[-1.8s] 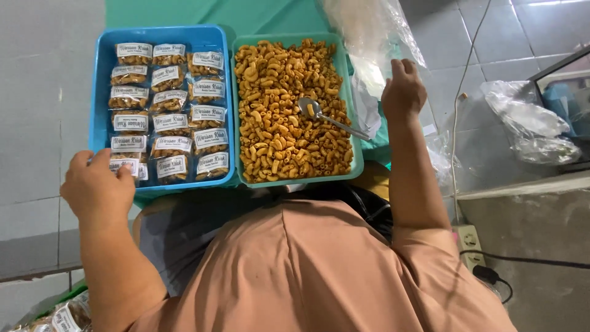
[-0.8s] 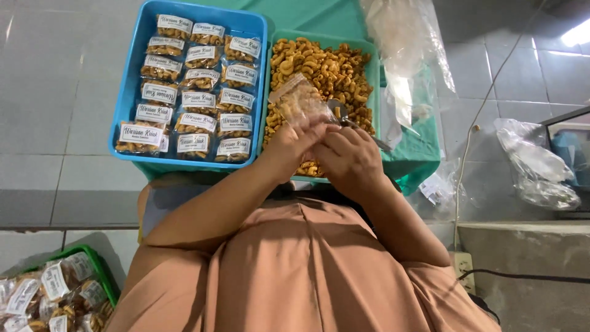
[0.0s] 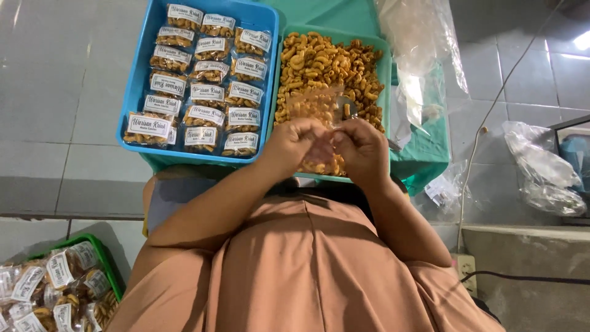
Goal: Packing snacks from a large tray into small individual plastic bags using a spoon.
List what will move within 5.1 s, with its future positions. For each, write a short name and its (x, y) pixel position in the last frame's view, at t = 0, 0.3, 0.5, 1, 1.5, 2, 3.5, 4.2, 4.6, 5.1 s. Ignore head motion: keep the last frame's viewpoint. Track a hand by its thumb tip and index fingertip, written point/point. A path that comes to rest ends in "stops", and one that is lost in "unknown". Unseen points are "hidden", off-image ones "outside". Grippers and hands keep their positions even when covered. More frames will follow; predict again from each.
small clear plastic bag: (316, 124) (335, 111) (344, 109) (360, 105) (321, 134) (320, 146) (323, 148) (329, 147) (326, 146) (323, 146)
left hand: (326, 129)/(331, 139) (334, 148)/(335, 147) (341, 154)/(339, 148) (338, 157)/(326, 164) (319, 111)/(323, 114) (329, 137)/(330, 138) (321, 117)/(343, 121) (318, 113)/(339, 120) (325, 120)/(342, 115) (326, 113)/(336, 113)
right hand: (337, 131)/(335, 126) (362, 124)/(356, 123) (367, 118)/(362, 115) (376, 114)/(369, 118) (338, 130)/(337, 125) (330, 136)/(327, 127) (337, 138)/(333, 132) (350, 138)/(361, 110) (332, 139)/(331, 130) (333, 134)/(333, 125)

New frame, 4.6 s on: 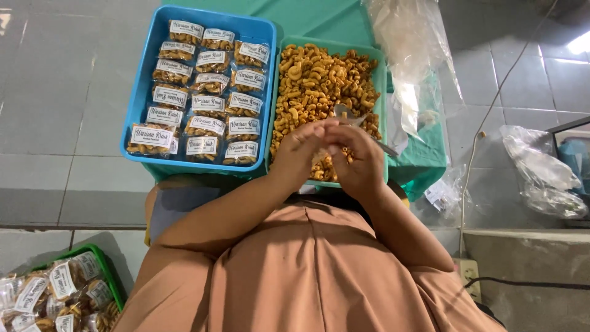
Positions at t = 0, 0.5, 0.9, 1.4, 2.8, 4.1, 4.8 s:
small clear plastic bag: (322, 152) (319, 152) (322, 150) (322, 153) (326, 148) (291, 103) (278, 100)
metal spoon: (358, 126) (358, 126) (358, 126) (358, 126) (358, 126) (359, 127) (357, 74)
left hand: (321, 127)/(337, 122) (321, 120)/(331, 120) (330, 121)/(337, 122) (326, 128)/(333, 124) (321, 140)/(338, 118) (290, 134)/(274, 98) (281, 129)/(260, 95)
right hand: (328, 145)/(326, 136) (328, 140)/(329, 132) (332, 143)/(330, 141) (325, 148)/(324, 138) (343, 154)/(319, 132) (373, 147)/(384, 138) (367, 88)/(357, 80)

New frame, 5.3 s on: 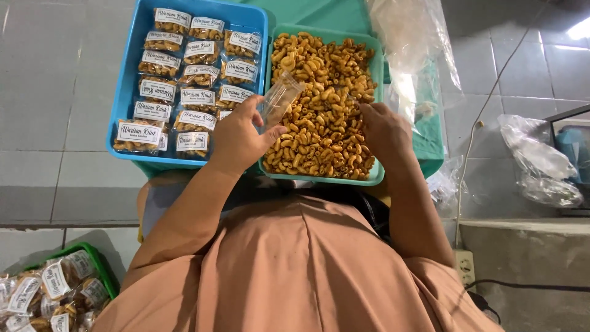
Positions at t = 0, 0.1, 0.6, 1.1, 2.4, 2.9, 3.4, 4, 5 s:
small clear plastic bag: (279, 101) (283, 102) (287, 108) (289, 111) (325, 101) (325, 105) (315, 88) (324, 93) (347, 78)
metal spoon: (356, 102) (358, 101) (378, 110) (362, 113) (378, 84) (359, 122) (361, 111) (385, 97) (365, 80)
left hand: (285, 130)/(261, 98) (286, 130)/(264, 100) (290, 135)/(271, 107) (289, 139)/(272, 112) (325, 129)/(312, 101) (306, 124)/(308, 98) (288, 89)/(318, 65) (297, 102)/(310, 84) (343, 117)/(345, 73)
right hand: (365, 123)/(361, 108) (371, 117)/(365, 108) (394, 108)/(384, 113) (392, 105)/(385, 108) (407, 78)/(393, 85) (388, 105)/(371, 114) (401, 100)/(386, 105) (431, 92)/(414, 94) (387, 74)/(375, 74)

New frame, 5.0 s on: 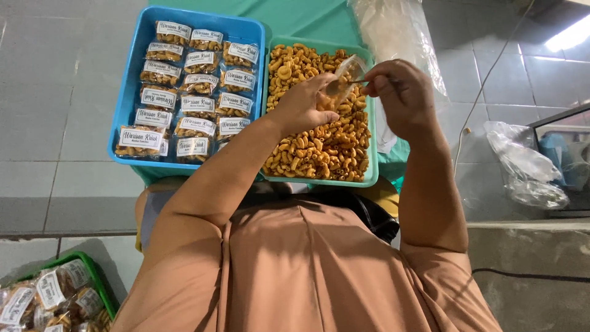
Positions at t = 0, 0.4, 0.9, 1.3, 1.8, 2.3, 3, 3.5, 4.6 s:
small clear plastic bag: (340, 82) (339, 89) (319, 76) (276, 78) (283, 83) (312, 94) (330, 86) (332, 99) (297, 97)
metal spoon: (358, 82) (356, 89) (416, 71) (351, 120) (345, 116) (392, 79) (362, 77) (365, 90) (350, 105)
left hand: (338, 118)/(338, 77) (333, 120)/(337, 87) (316, 99)/(322, 101) (285, 95)/(287, 79) (289, 105)/(291, 94) (305, 129)/(302, 118) (323, 128)/(322, 117) (320, 137)/(324, 121) (290, 123)/(285, 112)
right hand: (378, 76)/(366, 76) (369, 87)/(360, 92) (483, 87)/(458, 78) (377, 105)/(363, 110) (383, 101)/(367, 106) (446, 68)/(428, 73) (393, 66)/(380, 75) (398, 119)/(391, 86) (385, 93)/(371, 97)

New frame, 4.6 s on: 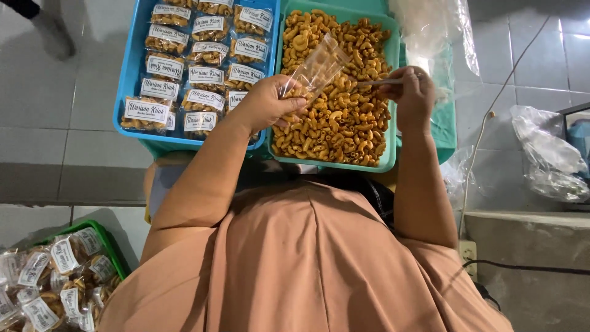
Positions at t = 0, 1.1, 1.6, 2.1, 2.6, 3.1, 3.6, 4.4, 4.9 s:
small clear plastic bag: (314, 72) (351, 67) (351, 69) (353, 76) (356, 88) (351, 87) (325, 79) (324, 73) (326, 71)
metal spoon: (372, 83) (389, 60) (377, 67) (413, 61) (390, 88) (389, 83) (410, 74) (383, 108) (372, 105)
left hand: (306, 101)/(300, 89) (338, 102)/(335, 96) (339, 108)/(341, 92) (336, 111)/(341, 92) (337, 122)/(346, 102) (336, 122)/(344, 106) (318, 106)/(327, 85) (320, 94)/(322, 73) (329, 113)/(330, 85)
right hand: (412, 70)/(396, 75) (427, 25)/(408, 37) (421, 50)/(405, 53) (480, 31)/(454, 39) (461, 48)/(456, 50) (473, 43)/(452, 56) (487, 69)/(460, 66) (408, 121)/(406, 115) (412, 113)/(414, 110)

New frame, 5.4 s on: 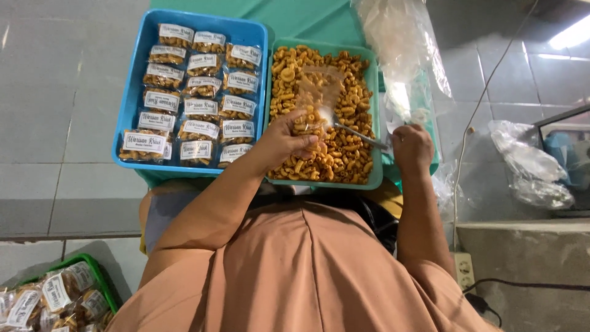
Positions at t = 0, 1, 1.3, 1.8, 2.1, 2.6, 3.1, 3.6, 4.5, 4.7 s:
small clear plastic bag: (316, 101) (334, 114) (341, 130) (344, 134) (339, 127) (341, 131) (340, 131) (341, 135) stops
white printed paper label: (393, 135) (407, 119) (343, 149) (350, 151) (390, 136) (382, 133) (375, 130) (355, 141) (341, 141) (337, 141)
left hand: (318, 139)/(307, 112) (324, 146)/(325, 121) (329, 153)/(330, 125) (319, 139)/(333, 129) (311, 134)/(316, 112) (316, 135)/(314, 121) (311, 130)/(312, 116) (316, 133)/(317, 120) stops
right hand: (393, 135)/(395, 132) (434, 127)/(426, 115) (366, 139)/(355, 129) (372, 135)/(361, 142) (424, 131)/(415, 121) (407, 127)/(402, 121) (400, 134)/(402, 118) (386, 138)/(385, 137) (387, 166)/(365, 144) (378, 168)/(353, 147)

